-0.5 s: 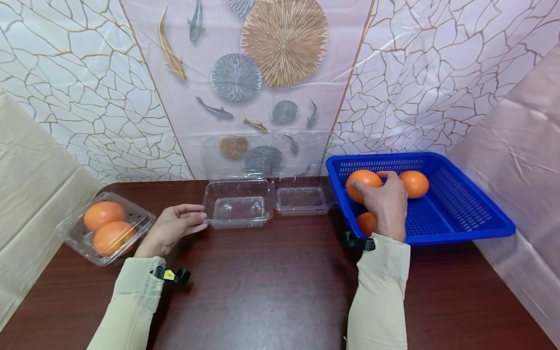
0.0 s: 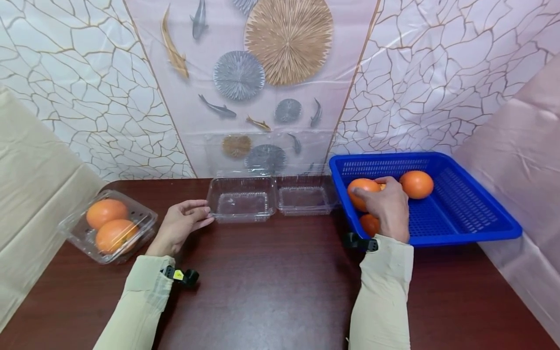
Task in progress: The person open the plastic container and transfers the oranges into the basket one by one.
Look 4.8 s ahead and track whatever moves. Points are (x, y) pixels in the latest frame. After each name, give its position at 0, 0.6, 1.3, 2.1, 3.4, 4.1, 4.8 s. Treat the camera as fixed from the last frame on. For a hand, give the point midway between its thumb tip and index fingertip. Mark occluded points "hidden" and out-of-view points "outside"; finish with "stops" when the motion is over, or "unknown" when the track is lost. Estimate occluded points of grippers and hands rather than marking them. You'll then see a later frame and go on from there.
clear plastic clamshell container with oranges: (109, 226) (109, 226) (109, 226) (109, 226) (109, 226) (113, 226) (120, 227)
left hand: (214, 205) (214, 199) (217, 204) (212, 200) (143, 198) (101, 203) (99, 209)
right hand: (370, 184) (368, 188) (366, 188) (366, 173) (250, 197) (206, 221) (187, 236)

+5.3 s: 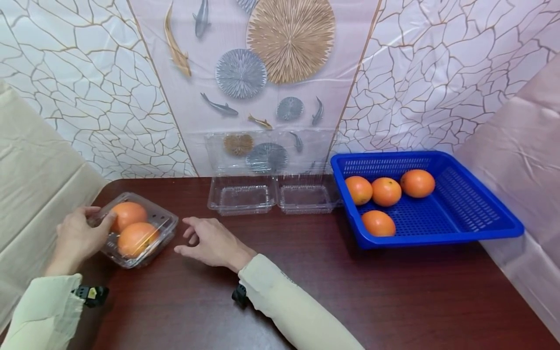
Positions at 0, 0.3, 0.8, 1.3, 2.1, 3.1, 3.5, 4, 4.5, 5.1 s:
orange: (138, 240) (143, 242) (153, 245) (169, 247) (203, 252) (242, 255) (256, 254) (273, 250) (282, 247) (281, 243)
clear plastic clamshell container with oranges: (134, 229) (139, 231) (148, 234) (162, 237) (192, 243) (227, 248) (240, 248) (257, 244) (266, 241) (266, 238)
left hand: (112, 211) (118, 213) (125, 216) (138, 222) (167, 232) (201, 242) (213, 244) (227, 243) (241, 245) (243, 246)
right hand: (187, 234) (185, 236) (190, 237) (205, 239) (237, 241) (270, 244) (283, 242) (299, 239) (302, 247) (302, 245)

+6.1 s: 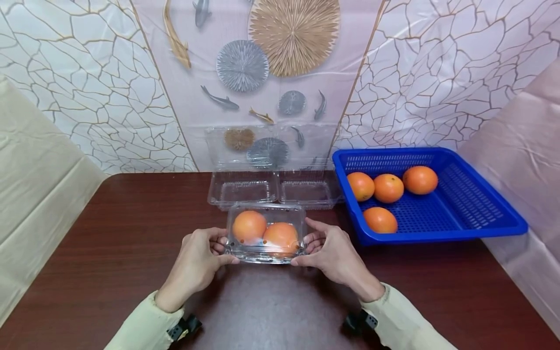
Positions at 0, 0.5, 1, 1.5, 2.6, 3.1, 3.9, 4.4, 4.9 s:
right hand: (303, 238) (304, 237) (305, 240) (305, 237) (310, 214) (306, 199) (287, 216) (286, 228) (286, 234)

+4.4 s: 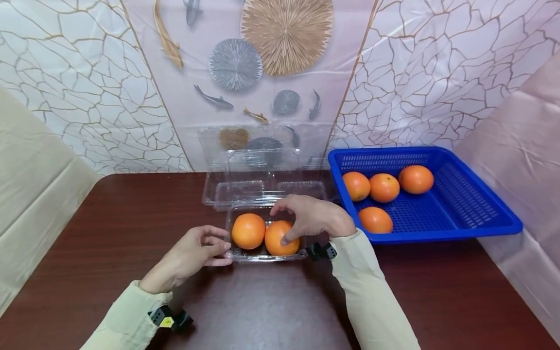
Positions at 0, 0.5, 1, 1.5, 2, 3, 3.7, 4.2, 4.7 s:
orange: (282, 238) (282, 239) (283, 238) (283, 238) (283, 235) (288, 223) (296, 217) (300, 214) (312, 208)
right hand: (281, 228) (281, 235) (281, 238) (282, 238) (281, 236) (287, 224) (295, 217) (300, 215) (311, 208)

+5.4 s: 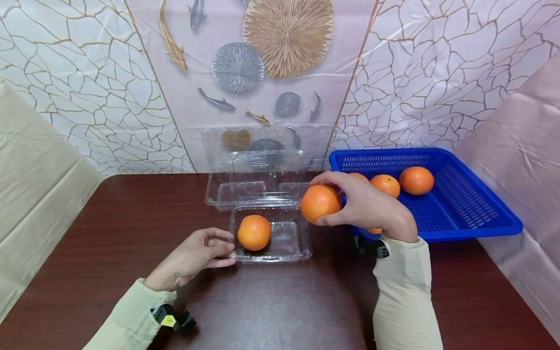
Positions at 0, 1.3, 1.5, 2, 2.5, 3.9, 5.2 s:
orange: (320, 204) (344, 193) (348, 192) (358, 188) (370, 187) (387, 192) (367, 192)
right hand: (319, 204) (341, 191) (346, 189) (356, 184) (366, 183) (386, 187) (368, 187)

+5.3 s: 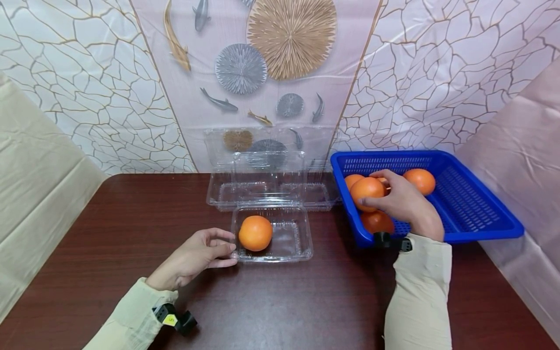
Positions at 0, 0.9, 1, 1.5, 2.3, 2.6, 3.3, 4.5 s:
orange: (368, 193) (365, 195) (365, 195) (367, 209) (367, 209) (367, 209) (367, 209) hidden
right hand: (369, 188) (368, 187) (368, 187) (369, 191) (365, 187) (360, 182) (342, 183) (319, 188)

